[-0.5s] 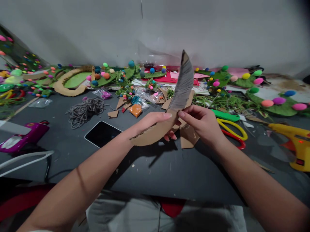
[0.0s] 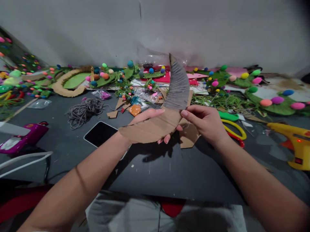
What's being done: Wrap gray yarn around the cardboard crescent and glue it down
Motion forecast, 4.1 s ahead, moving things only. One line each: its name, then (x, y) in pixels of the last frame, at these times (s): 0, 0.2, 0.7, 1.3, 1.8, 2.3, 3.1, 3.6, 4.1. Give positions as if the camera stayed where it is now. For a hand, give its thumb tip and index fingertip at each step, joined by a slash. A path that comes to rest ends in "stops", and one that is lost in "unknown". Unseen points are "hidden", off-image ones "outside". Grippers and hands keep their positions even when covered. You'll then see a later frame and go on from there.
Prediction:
yarn-wrapped cardboard crescent: (172, 113) (172, 113) (172, 111) (173, 109) (174, 108) (176, 104) (175, 103) (173, 107) (174, 118)
gray yarn strand: (181, 113) (184, 111) (184, 112) (187, 109) (187, 110) (182, 106) (181, 110) (181, 112) (175, 121)
left hand: (166, 109)/(181, 119) (167, 111)/(178, 123) (165, 115)/(162, 119) (176, 131)/(167, 108) (175, 130)/(168, 109) (167, 115)/(175, 122) (164, 105)/(175, 117) (166, 111)/(166, 102) (176, 127)/(180, 123)
right hand: (179, 114)/(182, 118) (185, 110)/(186, 118) (182, 112)/(185, 120) (187, 109)/(188, 118) (186, 110)/(187, 119) (183, 110)/(183, 121) (180, 111)/(182, 118) (181, 113)/(182, 117) (174, 124)/(174, 127)

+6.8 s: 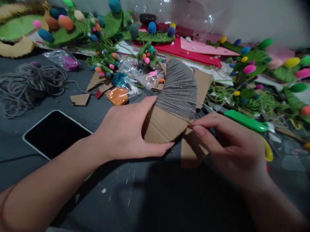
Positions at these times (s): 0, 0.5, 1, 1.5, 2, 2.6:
yarn-wrapped cardboard crescent: (173, 112) (176, 117) (185, 121) (201, 147) (198, 94) (175, 102)
gray yarn strand: (191, 124) (195, 125) (205, 131) (204, 123) (201, 113) (188, 118)
left hand: (168, 144)/(165, 104) (170, 147)/(163, 100) (178, 155)/(181, 109) (177, 185)/(204, 132) (167, 89)/(200, 105) (155, 101)/(166, 103)
right hand: (195, 128)/(192, 131) (193, 131)/(191, 134) (201, 133)/(194, 141) (195, 146)/(196, 151) (199, 133)/(185, 122) (199, 131)/(188, 120)

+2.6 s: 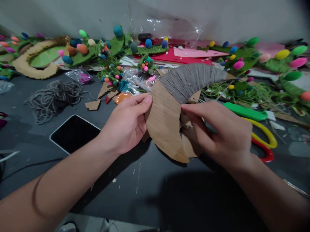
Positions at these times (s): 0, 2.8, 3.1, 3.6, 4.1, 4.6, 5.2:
yarn-wrapped cardboard crescent: (170, 97) (182, 111) (180, 110) (165, 74) (168, 91) (168, 90) (173, 91)
gray yarn strand: (182, 108) (202, 104) (198, 106) (190, 96) (183, 108) (180, 112) (183, 110)
left hand: (154, 98)/(163, 99) (174, 120)/(174, 123) (189, 138)/(188, 118) (161, 94)/(176, 95) (148, 84)/(177, 93) (153, 96)/(156, 99) (157, 97)/(162, 98)
right hand: (193, 119)/(181, 110) (204, 108)/(200, 108) (200, 112)/(194, 111) (194, 111)/(188, 109) (188, 119)/(183, 120) stops

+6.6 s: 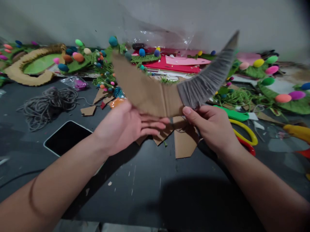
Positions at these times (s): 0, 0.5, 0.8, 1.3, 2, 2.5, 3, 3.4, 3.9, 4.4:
yarn-wrapped cardboard crescent: (175, 98) (169, 109) (167, 106) (164, 104) (174, 111) (165, 92) (162, 99) (166, 105) (173, 123) (170, 121)
gray yarn strand: (184, 107) (174, 118) (179, 115) (179, 115) (188, 121) (175, 110) (174, 115) (173, 120) (175, 129) (176, 123)
left hand: (142, 97)/(163, 112) (160, 135)/(161, 101) (157, 128)/(158, 98) (154, 124)/(154, 96) (162, 138)/(164, 108) (136, 86)/(165, 96) (143, 91)/(168, 102) (152, 103)/(158, 102) (163, 130)/(172, 120) (164, 131)/(168, 131)
right hand: (182, 109)/(190, 124) (173, 121)/(182, 132) (179, 117)/(177, 125) (181, 117)/(177, 123) (180, 122)/(177, 128) (175, 125)/(170, 130) (174, 125)/(172, 131) (175, 125)/(173, 133) (172, 130)/(173, 128) (173, 126)/(173, 121)

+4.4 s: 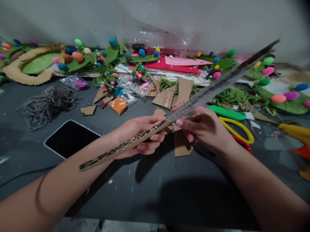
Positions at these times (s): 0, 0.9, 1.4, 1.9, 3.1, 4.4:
yarn-wrapped cardboard crescent: (170, 120) (169, 110) (167, 105) (169, 106) (188, 116) (170, 101)
gray yarn strand: (175, 122) (175, 114) (179, 112) (186, 108) hidden (177, 113)
left hand: (163, 130)/(167, 129) (154, 119)/(150, 123) (151, 114)/(149, 118) (153, 116)/(151, 116) (172, 153)/(171, 125) (154, 108)/(159, 108)
right hand: (172, 125)/(172, 120) (176, 115)/(184, 115) (181, 114)/(181, 118) (186, 110)/(185, 115) (178, 131)/(177, 135) (176, 116)/(173, 130)

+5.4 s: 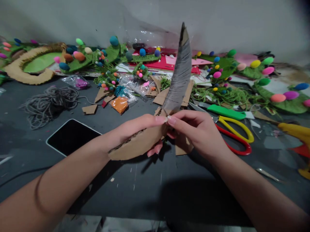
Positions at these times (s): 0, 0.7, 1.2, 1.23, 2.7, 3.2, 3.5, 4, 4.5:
yarn-wrapped cardboard crescent: (166, 116) (164, 120) (164, 118) (164, 118) (166, 114) (168, 111) (173, 118) (168, 130) (164, 125)
gray yarn strand: (167, 117) (169, 119) (173, 117) (173, 117) (183, 112) (185, 112) (189, 116) (167, 124) (164, 127)
left hand: (167, 116)/(174, 138) (158, 132)/(166, 122) (157, 132)/(165, 124) (157, 132)/(165, 124) (160, 116)/(156, 123) (160, 111)/(160, 113) (175, 140)/(180, 126) (178, 146)/(186, 156) (165, 128)/(156, 136)
right hand: (167, 122)/(168, 128) (170, 121)/(173, 122) (173, 118)/(178, 120) (173, 118)/(178, 120) (182, 112)/(181, 115) (184, 114)/(184, 117) (187, 118)/(187, 124) (174, 129)/(172, 132) (166, 132)/(167, 131)

